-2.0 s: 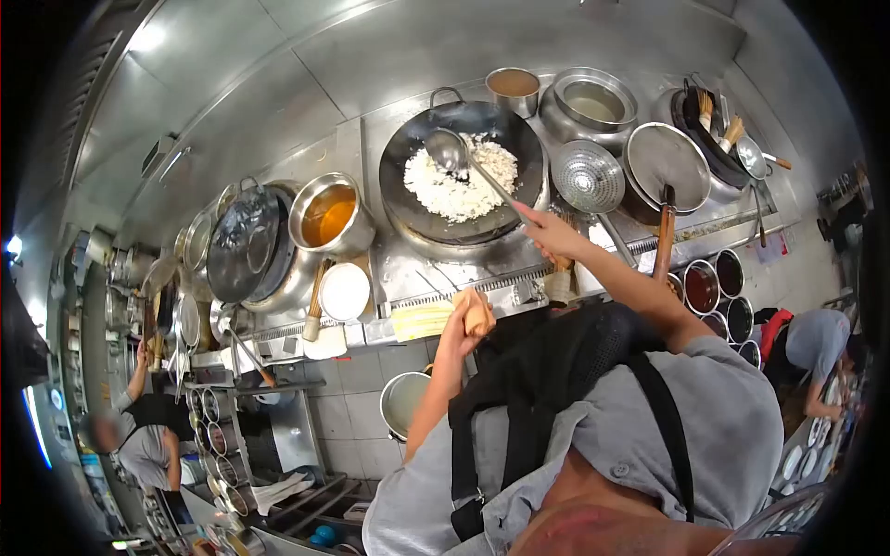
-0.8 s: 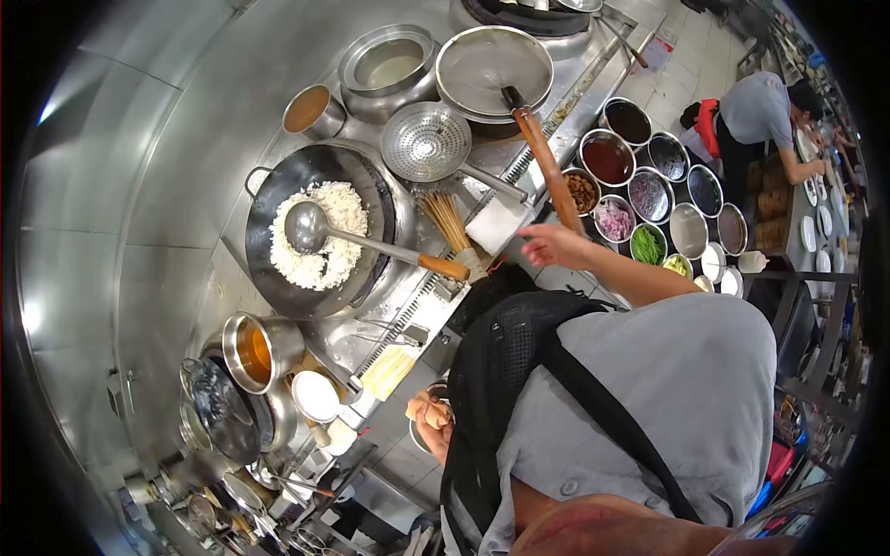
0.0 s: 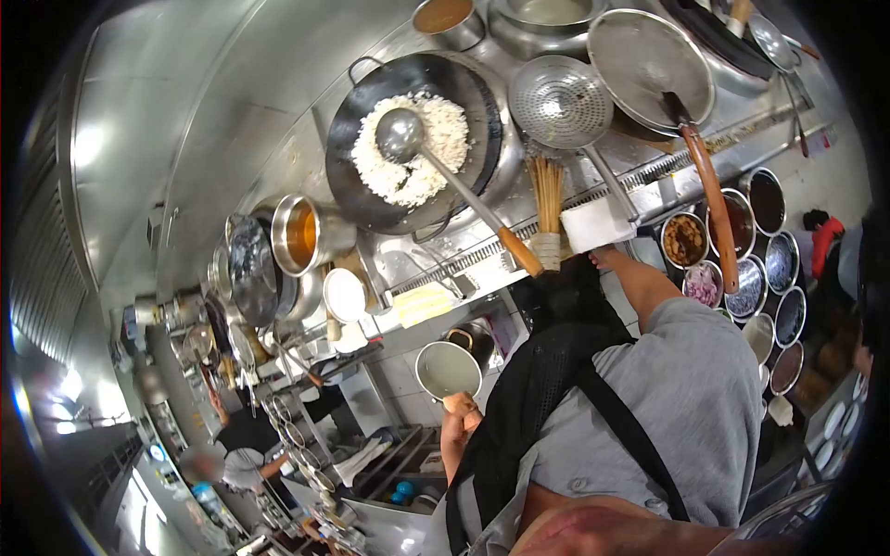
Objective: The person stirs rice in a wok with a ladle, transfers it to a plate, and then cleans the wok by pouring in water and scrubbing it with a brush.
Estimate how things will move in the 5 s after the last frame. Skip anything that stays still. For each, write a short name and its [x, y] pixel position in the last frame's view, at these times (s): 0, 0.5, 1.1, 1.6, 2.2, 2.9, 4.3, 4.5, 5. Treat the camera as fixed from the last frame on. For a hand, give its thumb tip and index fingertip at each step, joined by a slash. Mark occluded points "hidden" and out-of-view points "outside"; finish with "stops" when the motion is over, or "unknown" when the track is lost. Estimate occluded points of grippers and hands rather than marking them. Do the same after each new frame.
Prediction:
black wok with rice: [409, 143] [409, 143] [409, 143] [409, 143] [404, 176] [405, 165] [396, 174] [405, 197] [382, 173]
steel ladle with wooden grip: [448, 178] [448, 178] [448, 178] [448, 178] [483, 223] [474, 208] [476, 216] [456, 181] [408, 132]
folded orange cloth: [459, 404] [471, 413] [485, 423] [431, 345] [432, 276] [429, 250] [423, 252] [452, 295] [429, 246]
left hand: [466, 403]/[466, 396] [481, 418]/[483, 411] [485, 426]/[490, 419] [424, 334]/[429, 336] [415, 259]/[421, 261] [415, 234]/[422, 236] [418, 237]/[421, 243] [445, 283]/[448, 283] [438, 241]/[448, 247]
right hand: [586, 242]/[588, 250] [579, 251]/[581, 256] [577, 247]/[579, 254] [546, 267]/[544, 275] [573, 305]/[556, 270] [557, 286]/[529, 254] [566, 289]/[528, 262] [540, 263]/[508, 235] [506, 287]/[488, 223]

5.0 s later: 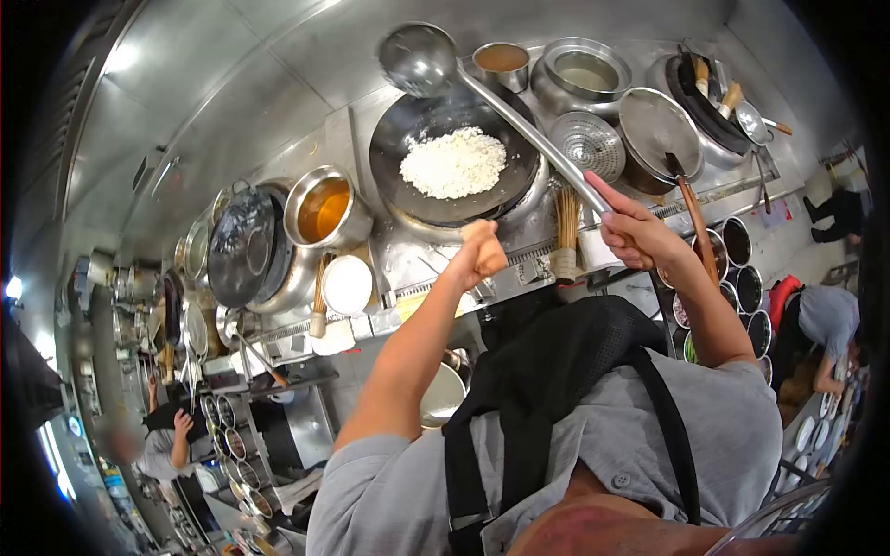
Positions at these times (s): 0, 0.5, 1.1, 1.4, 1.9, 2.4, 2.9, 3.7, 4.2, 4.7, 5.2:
black wok with rice: [455, 154] [451, 152] [451, 152] [451, 152] [453, 151] [471, 180] [462, 173] [465, 182] [451, 184] [453, 182] [451, 171]
steel ladle with wooden grip: [509, 118] [473, 169] [479, 169] [481, 162] [489, 168] [518, 182] [530, 219] [530, 221] [534, 233] [533, 228] [510, 181]
folded orange cloth: [478, 231] [456, 333] [444, 336] [450, 316] [476, 224] [486, 278] [469, 240] [471, 285] [466, 270] [466, 260] [466, 243]
left hand: [490, 226]/[495, 235] [449, 322]/[462, 314] [445, 330]/[448, 320] [444, 306]/[447, 299] [469, 206]/[478, 211] [479, 268]/[485, 269] [459, 224]/[459, 236] [468, 269]/[465, 284] [459, 259]/[458, 269] [461, 243]/[464, 258] [457, 230]/[462, 236]
right hand: [606, 221]/[589, 180] [539, 211]/[524, 190] [560, 224]/[541, 197] [545, 221]/[531, 192] [578, 255]/[562, 213] [593, 244]/[577, 212] [633, 278]/[612, 248] [620, 288]/[603, 255] [625, 297]/[610, 264] [627, 298]/[614, 269] [573, 269]/[564, 232]

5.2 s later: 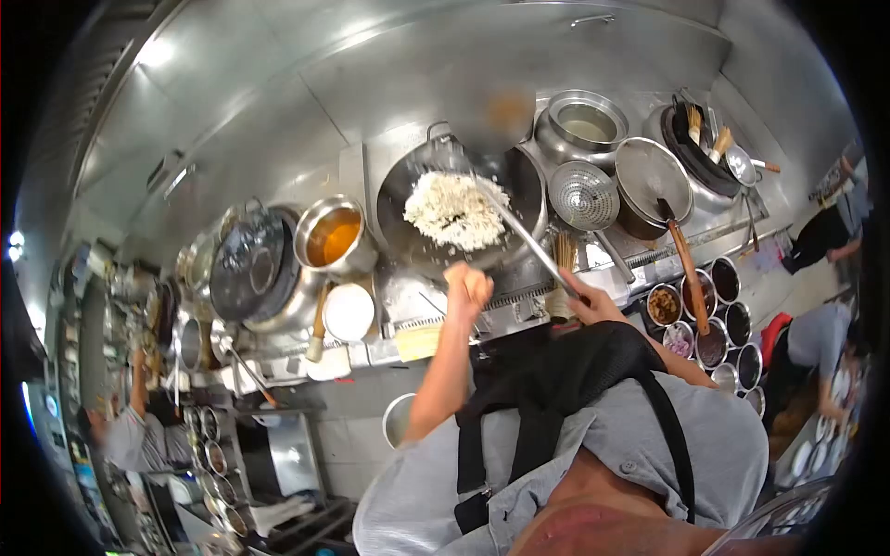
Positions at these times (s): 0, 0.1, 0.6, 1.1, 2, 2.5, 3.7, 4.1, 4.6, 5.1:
black wok with rice: [460, 207] [457, 196] [456, 192] [456, 192] [478, 207] [478, 225] [455, 200] [457, 195] [458, 193] [461, 209]
steel ladle with wooden grip: [512, 222] [511, 180] [487, 193] [518, 197] [533, 229] [522, 228] [499, 223] [502, 223] [483, 201] [506, 222]
folded orange cloth: [467, 278] [466, 261] [451, 352] [425, 365] [480, 290] [490, 335] [469, 265] [473, 261] [472, 262] [473, 279]
left hand: [460, 266]/[464, 272] [462, 248]/[467, 255] [434, 332]/[457, 326] [426, 356]/[430, 351] [470, 277]/[472, 282] [485, 317]/[487, 325] [468, 250]/[468, 263] [470, 248]/[473, 250] [469, 248]/[473, 252] [467, 265]/[469, 277]
right hand: [567, 302]/[560, 268] [577, 277]/[568, 236] [539, 240]/[523, 214] [597, 254]/[579, 233] [590, 292]/[579, 252] [581, 287]/[563, 255] [567, 301]/[555, 264] [556, 263]/[547, 246] [532, 253]/[525, 229] [581, 281]/[563, 251]

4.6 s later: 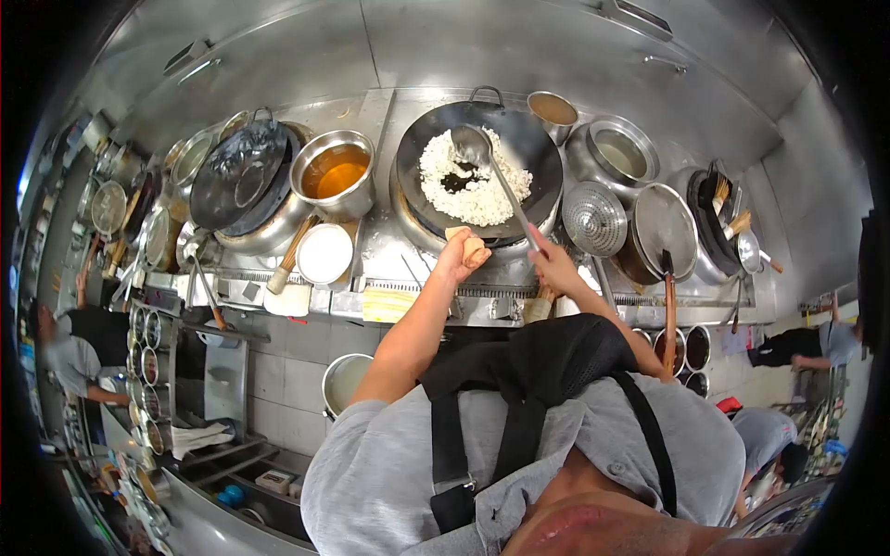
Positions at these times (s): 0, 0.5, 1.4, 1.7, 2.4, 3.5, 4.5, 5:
black wok with rice: [478, 171] [479, 187] [483, 197] [485, 199] [481, 173] [481, 173] [479, 207] [479, 185]
steel ladle with wooden grip: [505, 188] [522, 216] [534, 276] [520, 224] [524, 193] [554, 183] [520, 222] [536, 249]
folded orange cloth: [469, 243] [467, 261] [462, 287] [465, 301] [465, 329] [441, 286] [463, 320] [473, 258]
left hand: [470, 228]/[473, 234] [465, 245]/[463, 258] [464, 272]/[456, 283] [467, 287]/[466, 288] [461, 312]/[473, 313] [447, 272]/[448, 272] [469, 306]/[467, 307] [470, 242]/[471, 255]
right hand: [535, 256]/[535, 230] [575, 301]/[567, 265] [614, 359]/[599, 334] [565, 303]/[552, 268] [557, 249]/[550, 225] [565, 271]/[572, 242] [568, 307]/[561, 272] [590, 318]/[578, 290]

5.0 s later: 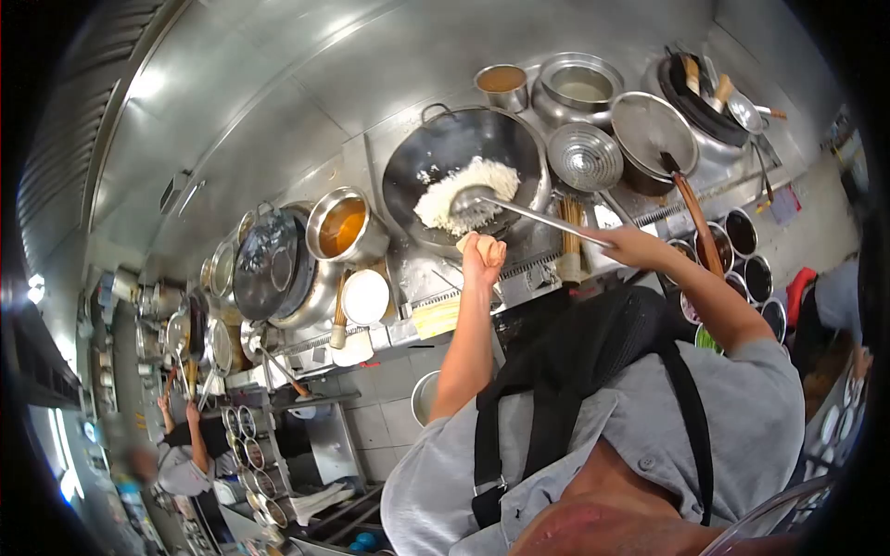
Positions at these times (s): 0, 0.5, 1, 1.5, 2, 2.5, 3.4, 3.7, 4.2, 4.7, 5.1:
steel ladle with wooden grip: [526, 213] [515, 220] [459, 145] [455, 180] [449, 185] [494, 193] [479, 169] [476, 175] [485, 179] [519, 191] [524, 158]
folded orange cloth: [481, 246] [481, 245] [474, 238] [483, 331] [451, 335] [465, 338] [470, 329] [469, 332] [458, 338] [449, 327] [471, 290]
left hand: [473, 234]/[478, 244] [475, 233]/[478, 237] [471, 221]/[473, 227] [476, 313]/[499, 314] [443, 320]/[463, 315] [458, 331]/[472, 322] [462, 321]/[478, 308] [459, 326]/[473, 313] [451, 335]/[463, 320] [450, 324]/[451, 309] [465, 277]/[468, 274]
right hand: [604, 251]/[581, 230] [583, 260]/[562, 234] [545, 253]/[538, 209] [509, 242]/[505, 210] [515, 234]/[504, 209] [545, 225]/[535, 209] [529, 210]/[516, 188] [527, 215]/[513, 193] [541, 220]/[528, 201] [583, 228]/[568, 210] [558, 211]/[555, 180]

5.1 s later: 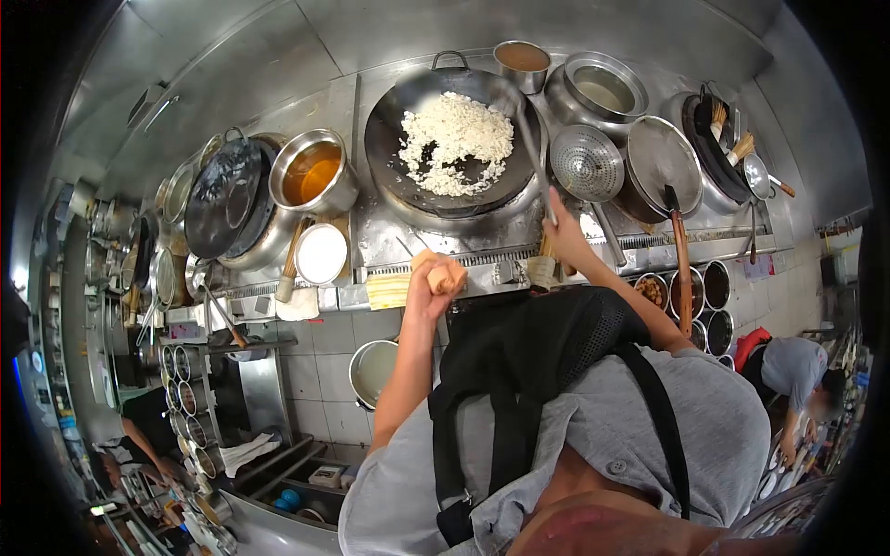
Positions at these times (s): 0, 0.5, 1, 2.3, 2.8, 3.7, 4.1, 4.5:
black wok with rice: [453, 140] [453, 140] [452, 154] [451, 167] [451, 157] [456, 141] stops
steel ladle with wooden grip: [531, 150] [477, 140] [521, 189] [510, 246] [493, 201] [469, 144] [493, 149] [524, 159]
folded orange cloth: [438, 275] [455, 224] [457, 239] [446, 262] [449, 240] [429, 313] [422, 310] [436, 294]
left hand: [435, 261]/[438, 257] [450, 201]/[452, 208] [447, 224]/[447, 231] [444, 246]/[441, 254] [449, 223]/[447, 234] [410, 296]/[436, 290] [419, 299]/[425, 288] [434, 281]/[437, 274]
right hand: [551, 216]/[558, 183] [516, 193]/[514, 161] [578, 278]/[573, 242] [585, 318]/[575, 285] [551, 289]/[548, 253] [518, 191]/[509, 164] [546, 211]/[536, 185] [581, 221]/[571, 191]

